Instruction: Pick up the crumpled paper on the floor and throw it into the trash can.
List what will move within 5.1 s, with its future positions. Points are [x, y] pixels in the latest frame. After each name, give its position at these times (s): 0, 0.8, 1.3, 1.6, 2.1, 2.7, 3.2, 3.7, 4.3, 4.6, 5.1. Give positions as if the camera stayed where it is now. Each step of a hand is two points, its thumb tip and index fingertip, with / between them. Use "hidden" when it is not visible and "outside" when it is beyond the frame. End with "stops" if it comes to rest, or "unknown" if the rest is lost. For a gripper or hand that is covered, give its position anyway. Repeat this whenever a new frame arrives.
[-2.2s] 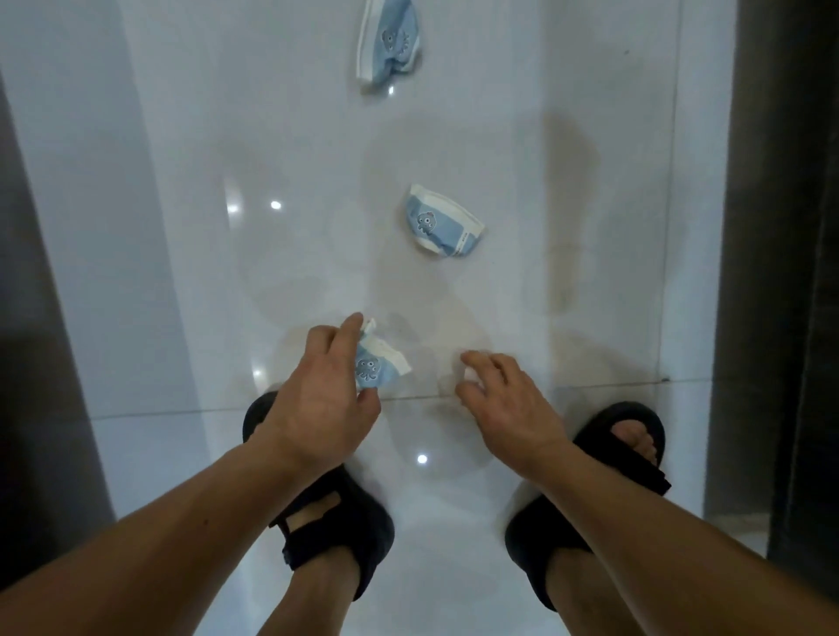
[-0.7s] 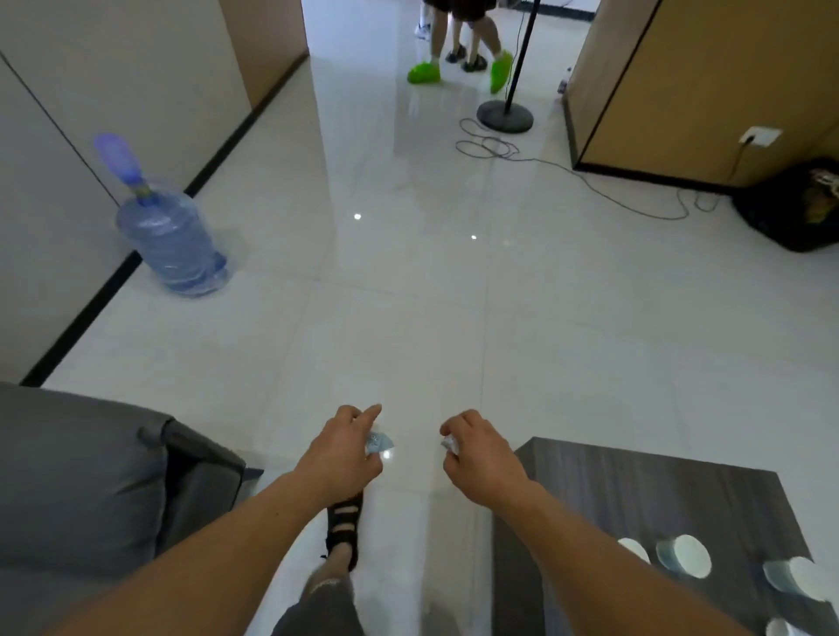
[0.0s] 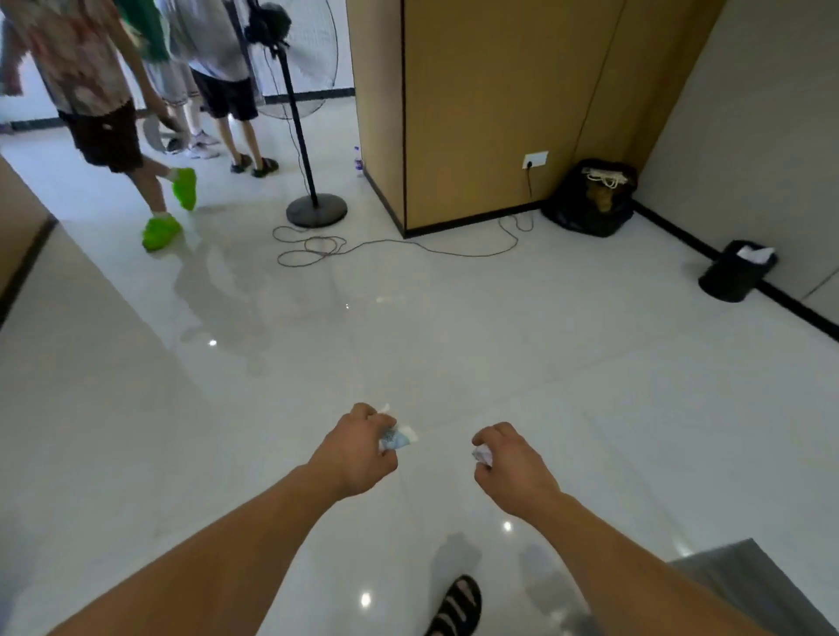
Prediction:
crumpled blue and white paper cup: [396, 435] [567, 228] [693, 195] [742, 189] [813, 169] [828, 164] [781, 213] [752, 243] hidden hidden hidden
crumpled white paper: [482, 455] [617, 261] [725, 217] [775, 203] outside outside [795, 215] [759, 247] hidden hidden hidden
left hand: [394, 451]/[393, 419] [563, 230]/[567, 224] [689, 196]/[693, 192] [738, 189]/[741, 186] [811, 169]/[813, 167] [829, 163]/[822, 164] [782, 213]/[778, 212] [753, 247]/[745, 241] [785, 184]/[768, 177] [783, 162]/[759, 156] [754, 158]/[731, 156]
right hand: [481, 458]/[474, 440] [615, 258]/[616, 257] [724, 215]/[726, 212] [773, 201]/[775, 199] [837, 180]/[838, 179] outside [792, 215]/[792, 214] [755, 246]/[761, 245] [792, 184]/[784, 180] [790, 162]/[776, 154] [753, 154]/[728, 144]

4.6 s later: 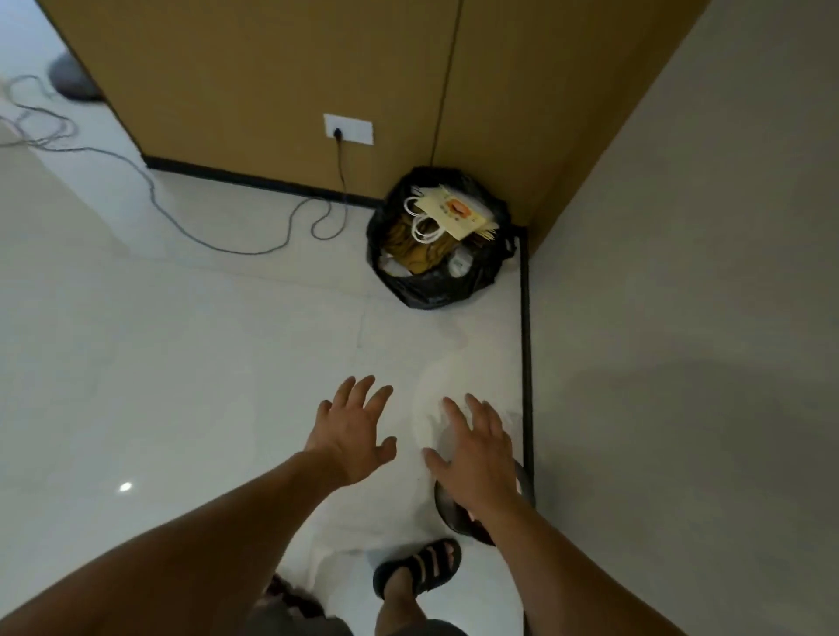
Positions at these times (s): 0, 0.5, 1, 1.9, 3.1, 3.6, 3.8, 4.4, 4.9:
left hand: [395, 436]/[385, 379] outside outside outside unknown
right hand: [423, 446]/[448, 395] outside outside outside unknown

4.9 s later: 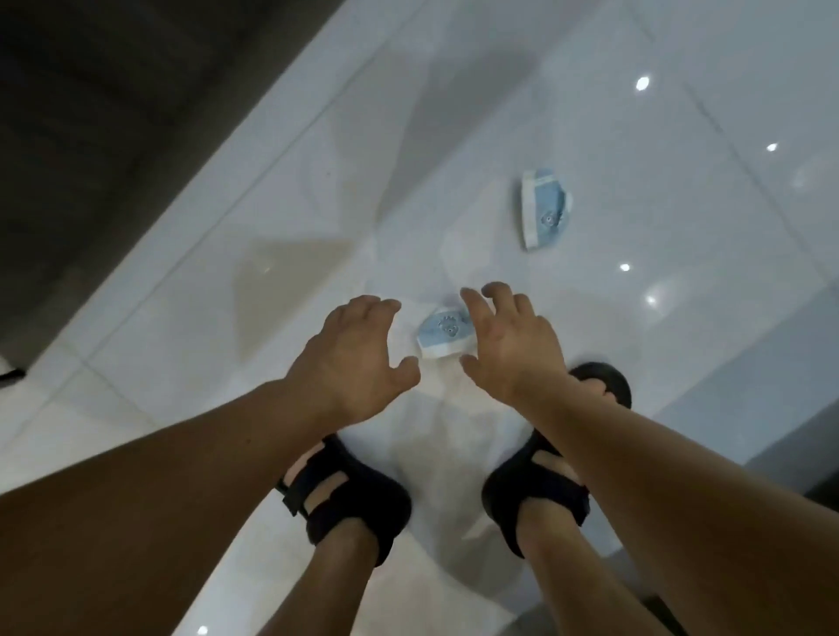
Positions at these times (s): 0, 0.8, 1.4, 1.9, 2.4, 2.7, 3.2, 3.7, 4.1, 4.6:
flattened blue and white paper cup: [446, 333] [410, 314] [110, 393] hidden hidden hidden hidden hidden hidden hidden
flattened blue and white paper cup: [544, 208] [544, 208] [346, 288] hidden hidden hidden hidden hidden hidden hidden
left hand: [415, 352]/[393, 291] [411, 322]/[401, 276] [36, 443]/[34, 296] unknown
right hand: [466, 352]/[469, 289] [510, 240]/[541, 155] [321, 336]/[295, 200] unknown

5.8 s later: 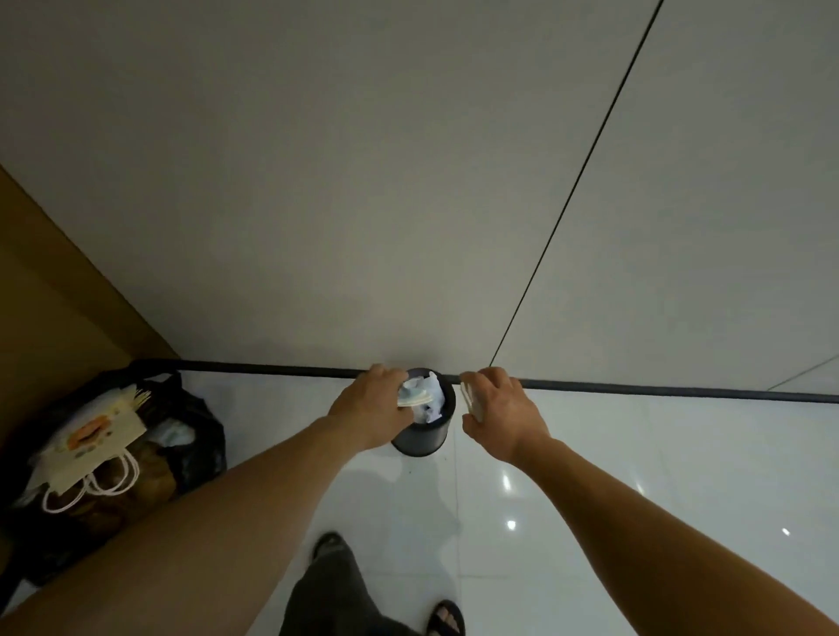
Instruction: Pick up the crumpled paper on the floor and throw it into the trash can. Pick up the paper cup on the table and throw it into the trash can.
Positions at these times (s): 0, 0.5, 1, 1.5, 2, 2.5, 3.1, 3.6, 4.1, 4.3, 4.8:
flattened blue and white paper cup: [412, 396] [412, 375] [420, 400] [441, 359] hidden hidden hidden hidden hidden hidden hidden
flattened blue and white paper cup: [471, 400] [438, 379] [436, 402] [454, 363] hidden hidden hidden hidden hidden hidden hidden
left hand: [409, 408]/[407, 375] [410, 376]/[414, 361] [415, 411]/[419, 385] [448, 363]/[453, 337] [506, 374]/[527, 343] outside outside unknown
right hand: [463, 416]/[463, 373] [429, 383]/[438, 365] [425, 408]/[440, 393] [455, 373]/[475, 355] [509, 396]/[554, 378] outside unknown

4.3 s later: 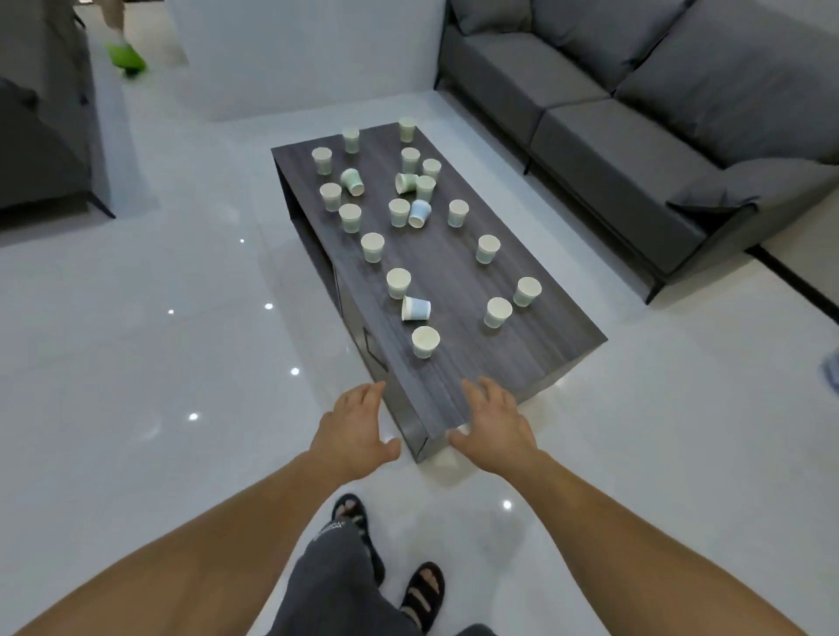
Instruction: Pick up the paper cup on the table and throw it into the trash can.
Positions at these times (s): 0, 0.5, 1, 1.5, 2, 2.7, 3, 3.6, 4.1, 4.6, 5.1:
blue and white paper cup: [425, 342] [425, 342] [407, 331] [372, 343] [338, 326] outside outside hidden hidden hidden hidden
blue and white paper cup: [416, 309] [416, 309] [416, 309] [409, 313] [379, 300] outside outside hidden hidden hidden hidden
left hand: [401, 437]/[379, 377] [398, 353]/[385, 325] [414, 335]/[400, 318] [383, 344]/[363, 327] [357, 329]/[311, 308] outside unknown
right hand: [448, 429]/[467, 377] [412, 341]/[417, 312] [395, 312]/[403, 305] [407, 321]/[414, 305] [382, 312]/[371, 286] outside outside unknown

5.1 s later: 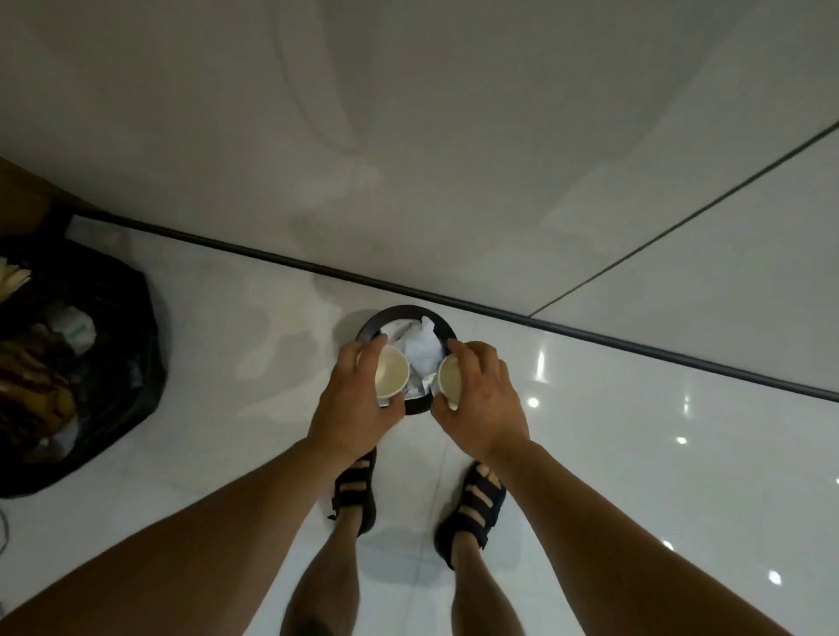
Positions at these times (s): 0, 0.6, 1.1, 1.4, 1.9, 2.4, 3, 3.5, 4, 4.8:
blue and white paper cup: [450, 379] [429, 363] [429, 363] hidden hidden hidden hidden hidden hidden hidden
left hand: [407, 396]/[384, 333] [405, 385]/[394, 347] [397, 405]/[389, 339] [438, 518]/[461, 404] unknown
right hand: [431, 395]/[451, 339] [412, 374]/[428, 339] [421, 411]/[457, 355] [498, 536]/[594, 477] unknown

